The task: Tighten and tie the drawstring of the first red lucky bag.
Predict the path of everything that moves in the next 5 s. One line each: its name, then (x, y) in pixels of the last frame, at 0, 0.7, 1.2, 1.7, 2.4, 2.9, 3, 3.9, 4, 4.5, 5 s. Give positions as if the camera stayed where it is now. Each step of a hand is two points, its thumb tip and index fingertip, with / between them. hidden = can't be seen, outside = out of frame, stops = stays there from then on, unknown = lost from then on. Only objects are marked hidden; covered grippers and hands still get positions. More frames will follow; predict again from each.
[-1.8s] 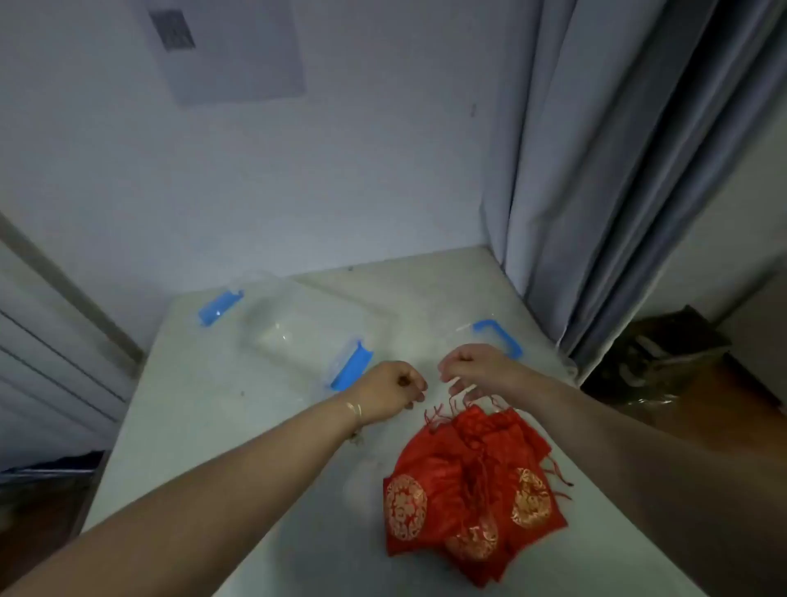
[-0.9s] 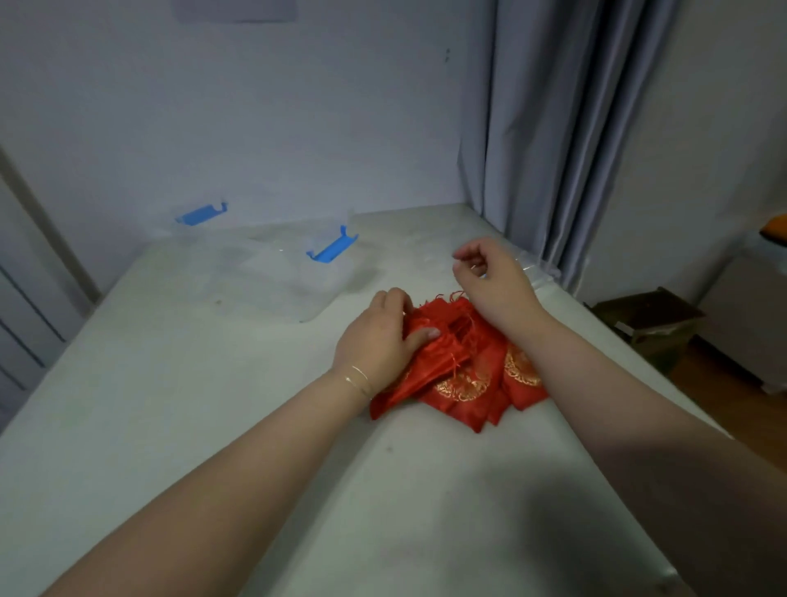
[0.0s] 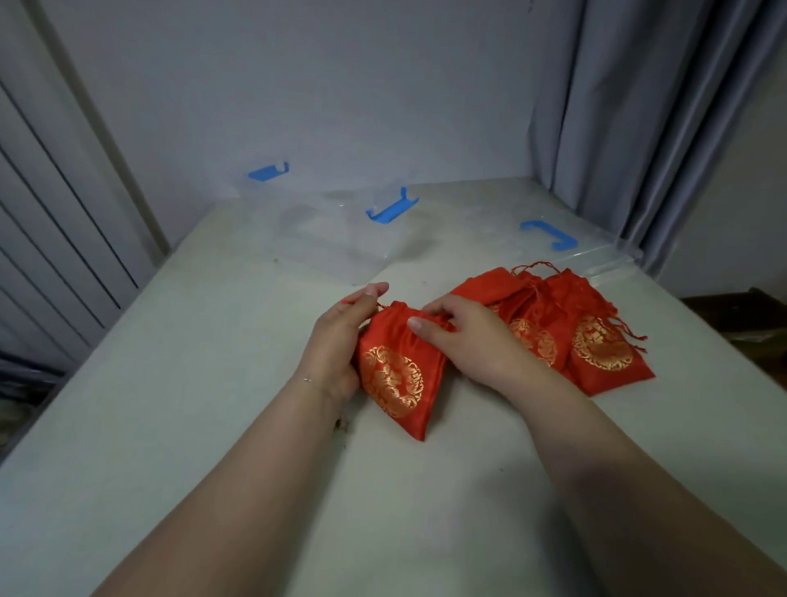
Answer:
red satin bag with gold emblem: (400, 367) (405, 339) (406, 346) (375, 389) (385, 397) (380, 381) (382, 381) (394, 394) (395, 392) (395, 378) (388, 371)
left hand: (380, 286)/(392, 288) (323, 286)/(340, 312) (331, 250)/(377, 258) (364, 289)/(380, 309) (418, 335)/(412, 344) (408, 321)/(408, 319) (403, 323)/(402, 319) (411, 327)/(420, 319) (411, 324)/(417, 317) (406, 316)/(412, 314) (388, 308)/(388, 321)
right hand: (406, 318)/(414, 317) (508, 243)/(504, 258) (422, 294)/(417, 309) (406, 331)/(424, 362) (428, 283)/(408, 296) (424, 301)/(428, 314) (425, 301)/(430, 314) (426, 321)/(414, 314) (424, 319)/(413, 315) (427, 310)/(426, 318) (435, 315)/(432, 323)

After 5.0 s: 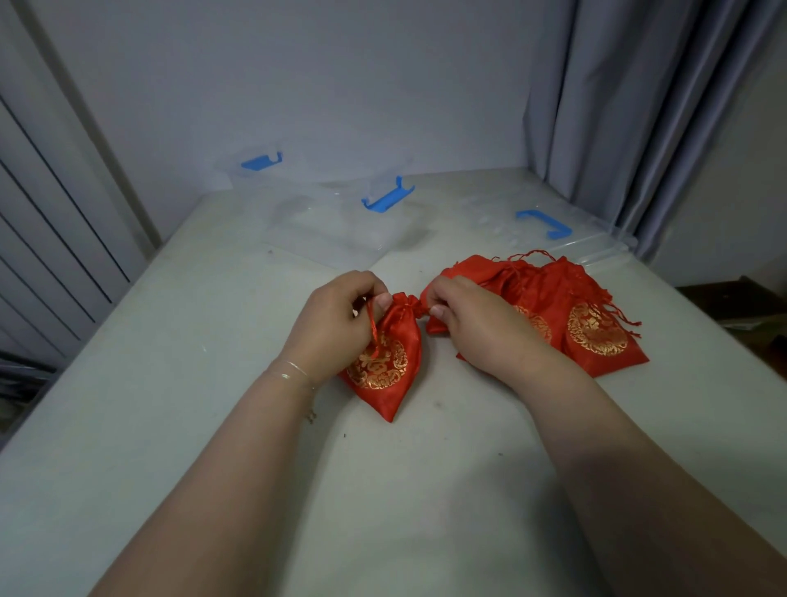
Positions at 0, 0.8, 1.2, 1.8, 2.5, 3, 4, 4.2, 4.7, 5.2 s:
red satin bag with gold emblem: (386, 359) (390, 372) (392, 378) (391, 366) (399, 369) (396, 378) (395, 379) (394, 381) (402, 371) (374, 359)
left hand: (385, 296)/(386, 308) (401, 318)/(400, 317) (410, 332)/(400, 336) (396, 304)/(398, 302) (404, 319)/(404, 312) (402, 322)/(407, 312) (414, 311)/(416, 312) (415, 312)/(418, 309) (393, 302)/(396, 305) (389, 291)/(389, 299)
right hand: (432, 303)/(430, 311) (410, 298)/(411, 307) (392, 307)/(396, 309) (425, 292)/(421, 301) (415, 305)/(396, 297) (409, 313)/(416, 318) (423, 323)/(417, 320) (422, 319)/(419, 319) (428, 311)/(433, 310) (424, 304)/(429, 302)

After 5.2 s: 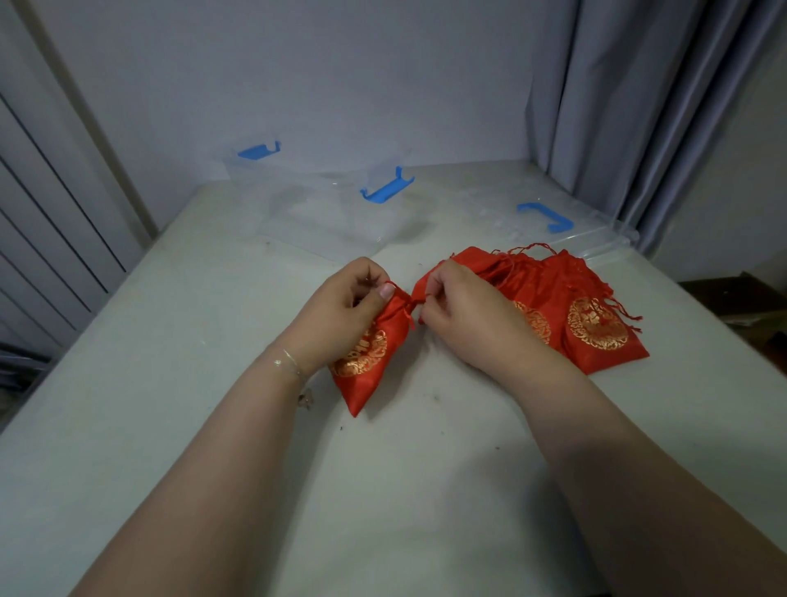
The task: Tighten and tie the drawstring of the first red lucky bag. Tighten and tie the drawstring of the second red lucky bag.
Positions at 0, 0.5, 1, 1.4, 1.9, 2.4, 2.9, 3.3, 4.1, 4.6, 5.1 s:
red satin bag with gold emblem: (369, 351) (303, 321) (268, 318) stops
small plain red drawstring bag: (467, 260) (438, 278) (440, 254) (372, 276) (401, 322) (391, 308) (391, 289) (350, 349) (390, 331) (408, 326) (424, 349)
left hand: (387, 283)/(387, 291) (294, 280)/(281, 251) (366, 267)/(388, 289) (383, 278)/(395, 281) (398, 281)/(418, 287) (345, 259)/(373, 291) (331, 236)/(361, 269) (374, 266)/(381, 287) (400, 285)/(403, 282) (392, 293)/(398, 279) (404, 306)/(403, 292)
right hand: (423, 296)/(428, 294) (463, 281)/(453, 251) (449, 267)/(434, 260) (409, 294)/(391, 282) (407, 285)/(401, 281) (445, 248)/(424, 250) (478, 243)/(457, 267) (437, 263)/(432, 299) (410, 275)/(412, 300) (408, 283)/(417, 315) (408, 287)/(398, 301)

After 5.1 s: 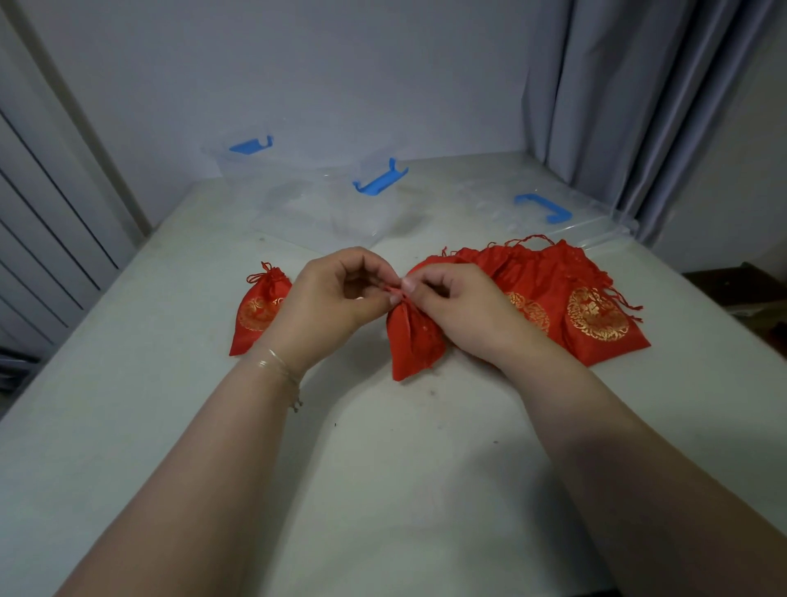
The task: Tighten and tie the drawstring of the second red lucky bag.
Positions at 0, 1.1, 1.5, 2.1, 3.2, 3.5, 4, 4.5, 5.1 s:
small plain red drawstring bag: (414, 338) (395, 321) (401, 314) (411, 320) (396, 336) (404, 321) (391, 317) (420, 331) (405, 327)
left hand: (398, 298)/(396, 283) (391, 277)/(399, 270) (374, 274)/(394, 269) (403, 280)/(403, 292) (406, 315)/(403, 311) (397, 286)/(403, 284) (382, 292)/(384, 282) (389, 292)/(388, 282) (389, 286)/(403, 279)
right hand: (401, 278)/(392, 293) (404, 285)/(392, 276) (426, 275)/(424, 275) (433, 275)/(431, 279) (398, 283)/(379, 280) (401, 283)/(392, 296) (391, 295)/(399, 305) (395, 282)/(401, 300) (406, 282)/(399, 296)

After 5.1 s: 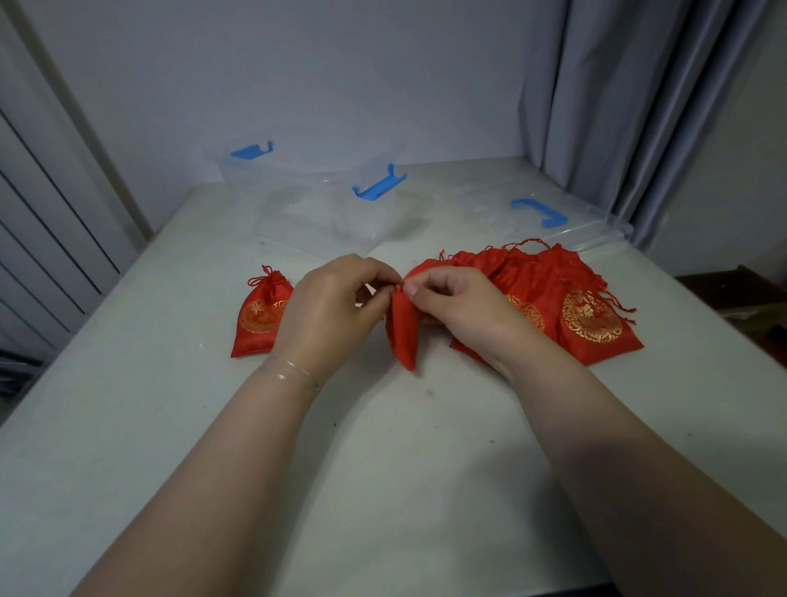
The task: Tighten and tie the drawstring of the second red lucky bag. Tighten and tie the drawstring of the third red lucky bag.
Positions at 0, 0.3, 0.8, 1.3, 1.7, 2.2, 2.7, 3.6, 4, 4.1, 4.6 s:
small plain red drawstring bag: (403, 329) (394, 337) (390, 334) (400, 322) (374, 316) (309, 318) (238, 321) stops
small plain red drawstring bag: (430, 266) (430, 266) (430, 266) (422, 275) (417, 280) (412, 284) (392, 256) (389, 311) (383, 288) (383, 294) (381, 349)
left hand: (388, 289)/(401, 282) (391, 286)/(400, 281) (391, 283)/(383, 291) (394, 276)/(392, 284) (378, 261)/(383, 274) (281, 272)/(276, 252) (332, 250)/(383, 289) (342, 256)/(361, 262) (296, 244)/(319, 262) (302, 234)/(316, 258) (377, 280)/(384, 297)
right hand: (404, 285)/(398, 299) (402, 295)/(391, 289) (413, 295)/(414, 302) (410, 281)/(411, 278) (404, 287)/(403, 293) (422, 299)/(422, 267) (399, 292)/(383, 282) (402, 278)/(412, 300) (437, 253)/(434, 279) (441, 252)/(435, 277) (409, 262)/(411, 292)

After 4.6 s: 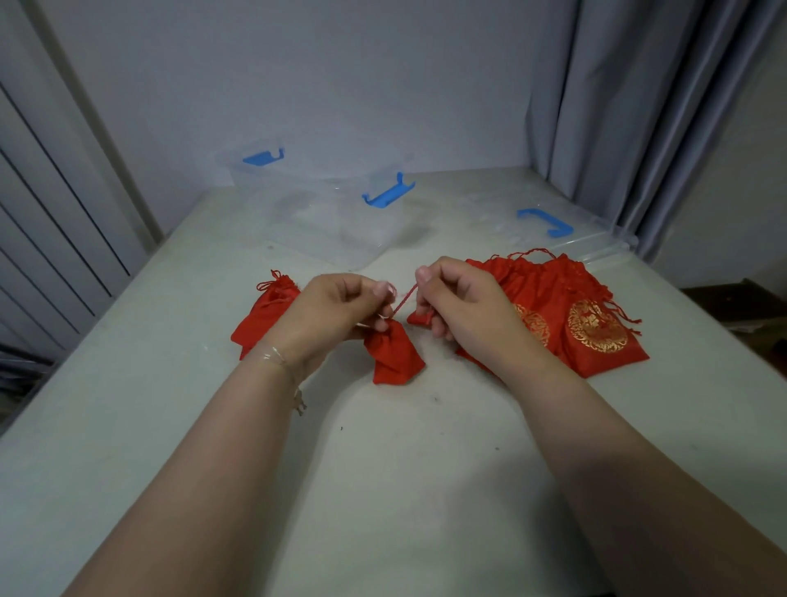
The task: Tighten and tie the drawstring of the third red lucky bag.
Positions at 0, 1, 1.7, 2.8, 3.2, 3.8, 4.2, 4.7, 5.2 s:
small plain red drawstring bag: (393, 353) (417, 330) (405, 322) (414, 329) (410, 344) (403, 318) (404, 311) (397, 339) (407, 347)
left hand: (385, 286)/(393, 303) (393, 281)/(407, 287) (392, 290)/(396, 280) (395, 299)/(397, 294) (406, 298)/(413, 290) (386, 268)/(390, 281) (396, 264)/(399, 281) (389, 276)/(387, 304) (411, 310)/(417, 309)
right hand: (418, 269)/(419, 299) (416, 278)/(417, 297) (408, 290)/(424, 307) (407, 280)/(410, 304) (410, 307)/(407, 305) (432, 296)/(433, 302) (432, 285)/(431, 285) (407, 293)/(408, 293) (413, 285)/(391, 281)

